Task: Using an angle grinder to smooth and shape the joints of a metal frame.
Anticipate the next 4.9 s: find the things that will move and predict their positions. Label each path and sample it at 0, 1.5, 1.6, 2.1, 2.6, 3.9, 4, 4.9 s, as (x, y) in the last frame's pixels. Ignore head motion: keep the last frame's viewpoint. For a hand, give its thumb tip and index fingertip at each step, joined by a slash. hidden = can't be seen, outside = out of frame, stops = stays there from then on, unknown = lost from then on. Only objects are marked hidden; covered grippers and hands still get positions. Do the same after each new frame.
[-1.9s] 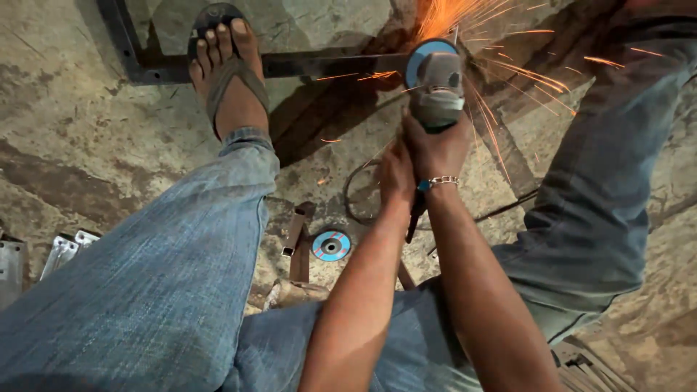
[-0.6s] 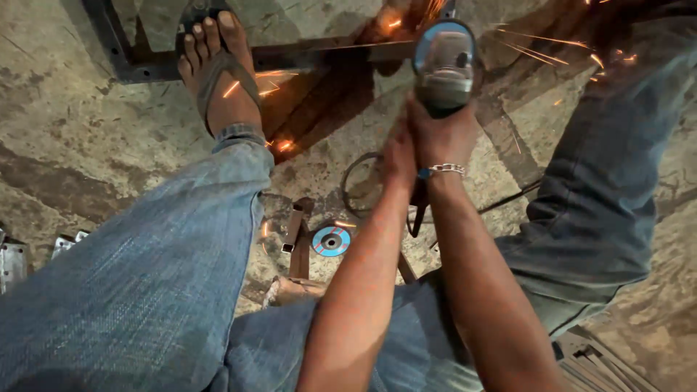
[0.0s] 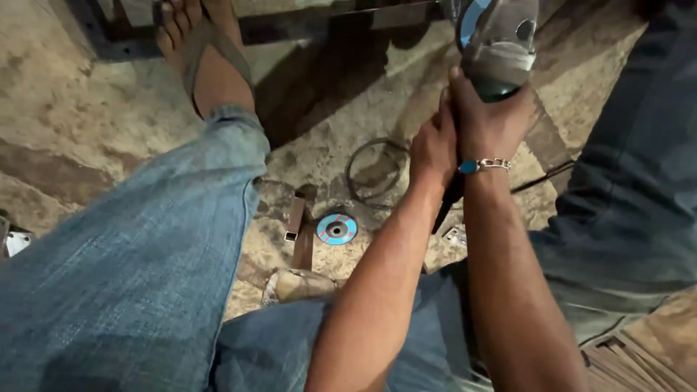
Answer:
teal and silver angle grinder: (495, 78) (467, 76) (455, 78) (455, 76) (473, 76) (469, 80) (455, 81) (495, 95)
left hand: (447, 95)/(455, 113) (431, 109)/(444, 108) (435, 110)/(447, 108) (434, 111)/(443, 112) (423, 108)/(440, 98) (450, 118)/(441, 101) (450, 123)/(441, 107) (451, 104)/(447, 109)
right hand: (458, 70)/(502, 74) (430, 81)/(487, 67) (420, 79)/(478, 67) (416, 82)/(469, 74) (431, 74)/(483, 77) (438, 79)/(492, 80) (425, 82)/(477, 77) (477, 80)/(510, 88)

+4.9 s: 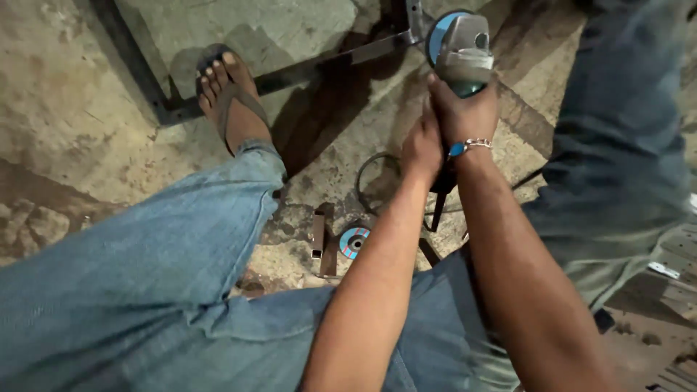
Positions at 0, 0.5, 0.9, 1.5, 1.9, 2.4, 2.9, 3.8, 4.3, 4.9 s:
teal and silver angle grinder: (463, 87) (499, 105) (501, 99) (487, 80) (496, 85) (507, 96) (478, 106) (466, 105) (480, 102) (477, 110)
black rectangular metal frame: (289, 74) (289, 74) (289, 74) (295, 45) outside hidden hidden hidden outside outside
left hand: (426, 105)/(434, 112) (448, 105)/(430, 110) (311, 87)/(279, 76) (291, 75)/(282, 58) (279, 49)/(262, 5) unknown
right hand: (433, 78)/(472, 77) (516, 66)/(512, 59) (525, 71)/(502, 66) (497, 57)/(492, 54) (518, 59)/(506, 59) (535, 67)/(527, 62) (498, 78)/(499, 67) (495, 80)/(486, 67) (512, 77)/(493, 69) (510, 83)/(512, 63)

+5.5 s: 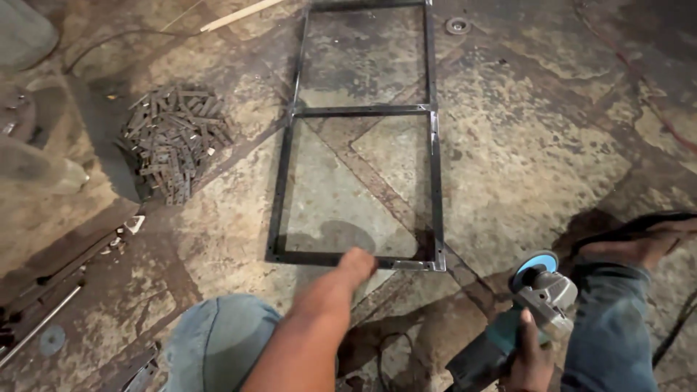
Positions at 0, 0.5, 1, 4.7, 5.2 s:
teal and silver angle grinder: (510, 327) (520, 321) (513, 322) (479, 321) (494, 326)
black rectangular metal frame: (363, 111) (352, 247) stops
left hand: (382, 275)/(386, 267) (433, 379)/(455, 337) (446, 387)/(460, 332) outside/(423, 353) (431, 380)/(463, 335)
right hand: (527, 317)/(523, 308) (554, 313)/(528, 303) (551, 316)/(509, 296) (491, 330)/(471, 316) (527, 337)/(489, 313)

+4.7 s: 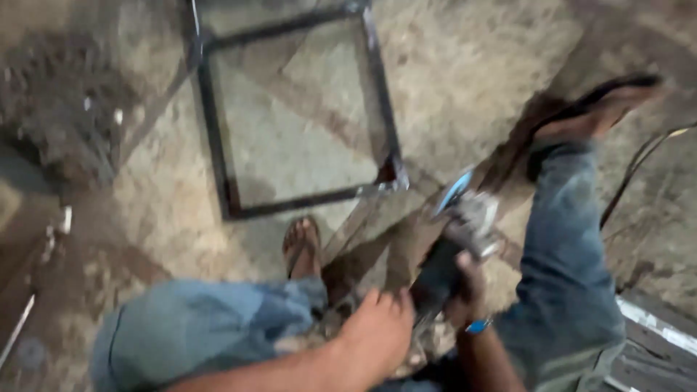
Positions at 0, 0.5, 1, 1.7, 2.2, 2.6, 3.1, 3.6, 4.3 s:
teal and silver angle grinder: (452, 250) (467, 262) (467, 263) (468, 261) (475, 260) (471, 258) (472, 252) (474, 258) (476, 263)
left hand: (397, 342)/(403, 296) (413, 334)/(437, 283) (412, 331)/(439, 284) (410, 333)/(440, 286) (413, 333)/(446, 289) (418, 338)/(445, 290) (411, 344)/(450, 292) (415, 335)/(452, 296) (407, 337)/(446, 297)
right hand: (465, 261)/(443, 246) (503, 264)/(461, 243) (501, 262)/(456, 246) (503, 264)/(457, 246) (524, 265)/(467, 245) (511, 262)/(464, 247) stops

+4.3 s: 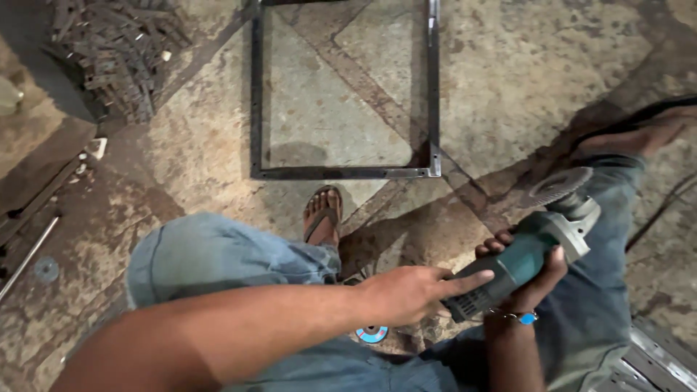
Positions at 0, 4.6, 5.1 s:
black rectangular metal frame: (344, 171) outside outside
left hand: (438, 312)/(492, 277) outside outside

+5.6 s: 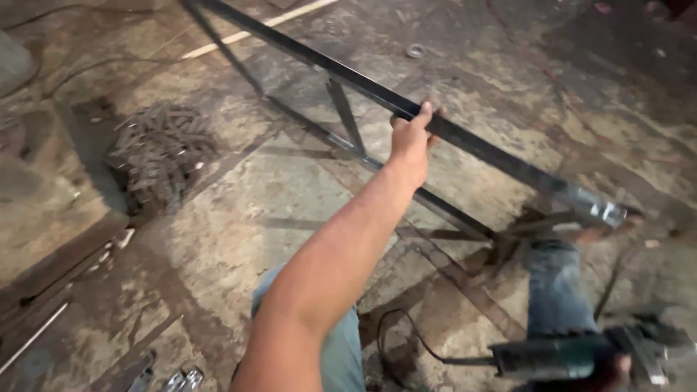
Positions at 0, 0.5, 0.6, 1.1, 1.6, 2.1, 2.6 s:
teal and silver angle grinder: hidden (551, 351) (548, 348) (534, 342) (530, 329) (538, 329) (544, 339)
black rectangular metal frame: (345, 114) (374, 121) (376, 120) (384, 122) (421, 173) (442, 179) (437, 179)
left hand: (426, 102)/(423, 101) (450, 120)/(443, 118) (447, 122)/(440, 122) (441, 127)/(434, 129) (428, 134)/(406, 101) (436, 142)/(449, 139) (438, 142)/(441, 143)

